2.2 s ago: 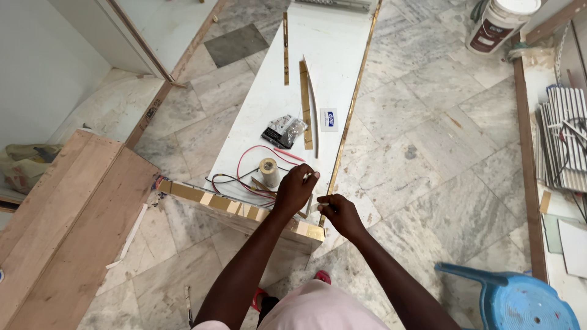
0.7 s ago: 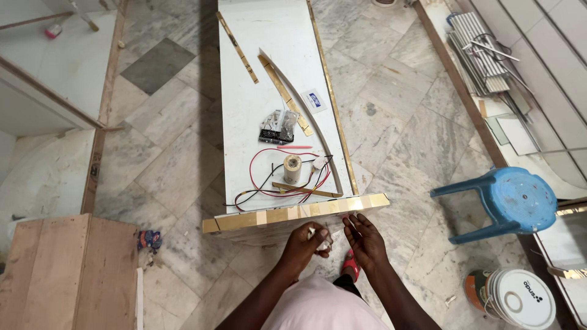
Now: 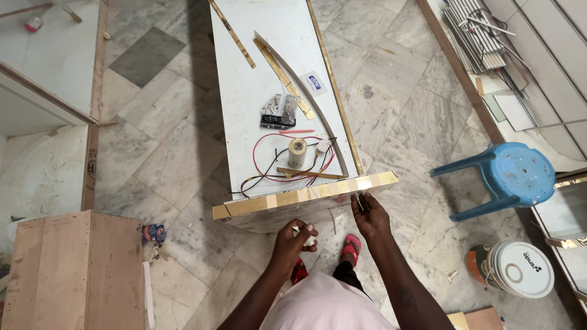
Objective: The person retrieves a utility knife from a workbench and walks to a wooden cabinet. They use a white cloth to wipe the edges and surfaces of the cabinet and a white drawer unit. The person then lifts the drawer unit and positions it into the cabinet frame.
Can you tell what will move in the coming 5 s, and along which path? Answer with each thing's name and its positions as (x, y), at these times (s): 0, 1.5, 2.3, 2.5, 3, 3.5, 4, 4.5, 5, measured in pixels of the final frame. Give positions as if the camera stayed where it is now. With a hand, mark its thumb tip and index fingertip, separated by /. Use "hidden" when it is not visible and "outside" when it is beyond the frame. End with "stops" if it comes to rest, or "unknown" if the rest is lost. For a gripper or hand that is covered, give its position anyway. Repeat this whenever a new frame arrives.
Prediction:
crumpled wad of white masking tape: (307, 238) (328, 242) (323, 234) (323, 233) (327, 239) (306, 235) (307, 228) (315, 211) (328, 215)
left hand: (310, 227)/(309, 233) (335, 238)/(332, 243) (329, 225)/(325, 231) (329, 221)/(327, 229) (331, 229)/(329, 235) (312, 229)/(311, 235) (311, 219)/(311, 227) (318, 202)/(319, 208) (330, 206)/(328, 208)
right hand: (368, 197)/(365, 195) (368, 190)/(361, 189) (368, 188)/(363, 189) (366, 188)/(359, 190) (366, 188)/(362, 190) (397, 184)/(392, 185) (376, 193)/(378, 160) (380, 180)/(378, 175) (384, 163)/(381, 160)

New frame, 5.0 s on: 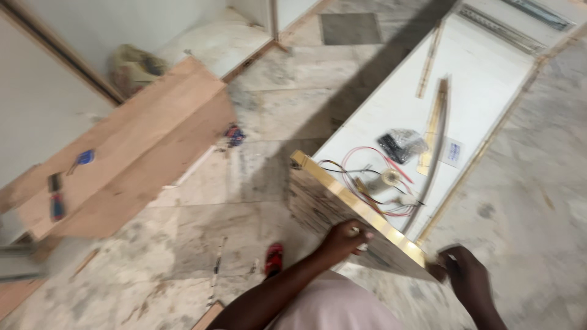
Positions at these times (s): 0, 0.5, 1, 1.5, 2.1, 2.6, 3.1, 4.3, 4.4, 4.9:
crumpled wad of white masking tape: (360, 240) (377, 231) (364, 225) (364, 232) (350, 246) (329, 267) (358, 263) (376, 279) (376, 281) (376, 284)
left hand: (370, 236)/(366, 237) (384, 232)/(384, 222) (365, 221)/(364, 217) (364, 228)/(363, 228) (349, 243)/(348, 242) (326, 265)/(326, 261) (358, 262)/(354, 257) (376, 281)/(369, 276) (374, 283)/(368, 278) (376, 285)/(371, 282)
right hand: (446, 259)/(446, 255) (432, 217)/(436, 214) (394, 233)/(398, 219) (391, 257)/(391, 251) (388, 251)/(390, 246) (397, 247)/(391, 245) (395, 256)/(389, 244) (387, 254)/(388, 249) (387, 254)/(389, 248) (381, 236)/(380, 233)

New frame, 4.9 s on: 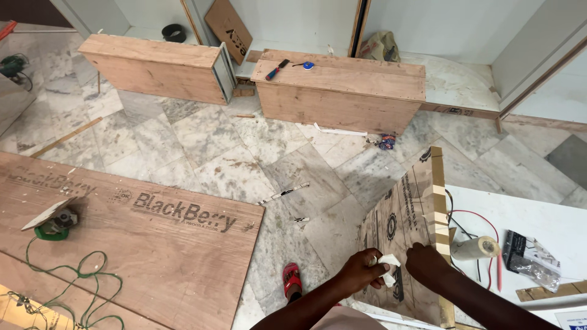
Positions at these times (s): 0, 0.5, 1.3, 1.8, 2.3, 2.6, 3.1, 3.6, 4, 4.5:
crumpled wad of white masking tape: (388, 269) (386, 265) (400, 277) (421, 262) (391, 256) (388, 251) (370, 248) (368, 247) (372, 254) (385, 266)
left hand: (388, 266)/(385, 265) (386, 264)/(383, 262) (409, 262)/(405, 265) (428, 249)/(432, 244) (400, 241)/(399, 243) (400, 232)/(394, 239) (378, 228)/(375, 236) (374, 226)/(372, 235) (379, 232)/(376, 242) (395, 245)/(389, 254)
right hand: (423, 270)/(425, 267) (431, 266)/(426, 258) (470, 267)/(467, 261) (422, 235)/(421, 234) (436, 255)/(435, 248) (417, 249)/(426, 240) (418, 252)/(423, 247) (422, 254)/(426, 253) (424, 253)/(426, 251) (484, 265)/(482, 264)

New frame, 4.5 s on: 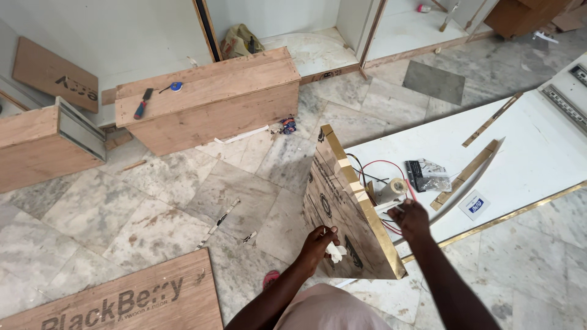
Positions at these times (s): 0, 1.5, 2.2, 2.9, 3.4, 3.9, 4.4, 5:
crumpled wad of white masking tape: (336, 251) (306, 228) (305, 228) (312, 230) (314, 231) (322, 223) (309, 223) (312, 227)
left hand: (335, 229)/(334, 238) (303, 206)/(305, 208) (302, 205)/(306, 212) (312, 207)/(314, 216) (309, 203)/(316, 218) (311, 198)/(330, 211) (311, 205)/(313, 209) (311, 206)/(316, 215)
right hand: (403, 202)/(402, 202) (336, 189)/(339, 182) (338, 190)/(341, 183) (371, 175)/(368, 180) (384, 176)/(380, 180) (368, 187)/(366, 187) (356, 190)/(348, 188) (345, 205)/(347, 196)

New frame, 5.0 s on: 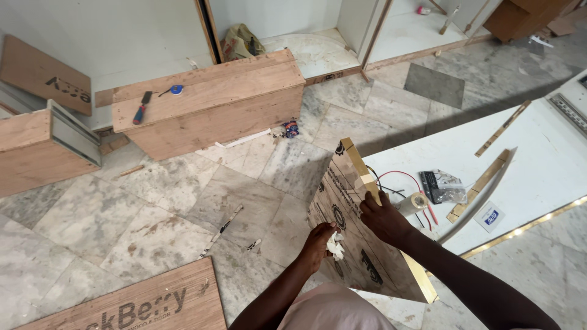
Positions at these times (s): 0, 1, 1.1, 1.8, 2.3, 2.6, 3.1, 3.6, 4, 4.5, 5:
crumpled wad of white masking tape: (335, 246) (329, 249) (331, 250) (336, 257) (352, 256) (354, 256) (337, 252) (322, 208) (322, 220) (304, 200) (326, 201)
left hand: (334, 224)/(338, 232) (325, 227)/(331, 235) (326, 227)/(332, 236) (330, 234)/(336, 242) (346, 234)/(352, 241) (347, 234)/(353, 240) (328, 230)/(335, 234) (303, 193)/(318, 193) (325, 210)/(329, 208) (306, 184)/(310, 189) (330, 183)/(332, 189)
right hand: (370, 222)/(371, 213) (375, 224)/(371, 222) (374, 224)/(371, 223) (398, 200)/(396, 199) (388, 207)/(399, 211) (391, 201)/(400, 209) (385, 143)/(390, 143) (354, 148)/(355, 130) (325, 207)/(321, 194) (395, 178)/(388, 178) (374, 193)/(368, 185)

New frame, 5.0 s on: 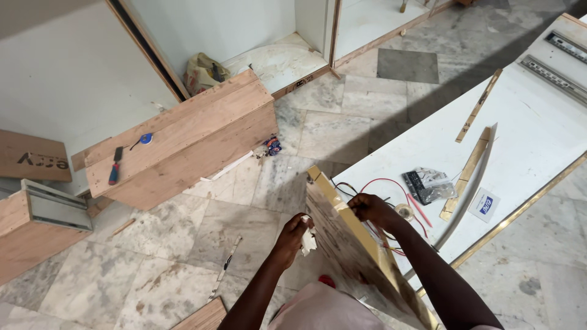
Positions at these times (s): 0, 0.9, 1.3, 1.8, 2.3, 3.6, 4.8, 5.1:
crumpled wad of white masking tape: (307, 239) (326, 223) (324, 222) (326, 222) (322, 229) (316, 244) (301, 249) (290, 240)
left hand: (307, 220)/(312, 224) (322, 207)/(326, 211) (319, 205)/(325, 210) (321, 207)/(325, 211) (321, 214)/(315, 200) (315, 234)/(309, 222) (301, 240)/(304, 232) (290, 231)/(294, 225)
right hand: (357, 215)/(349, 208) (351, 211)/(347, 207) (350, 209)/(348, 205) (354, 214)/(351, 205) (346, 215)/(345, 208) (340, 217)/(339, 213) (322, 200)/(318, 197) (316, 189)/(319, 188)

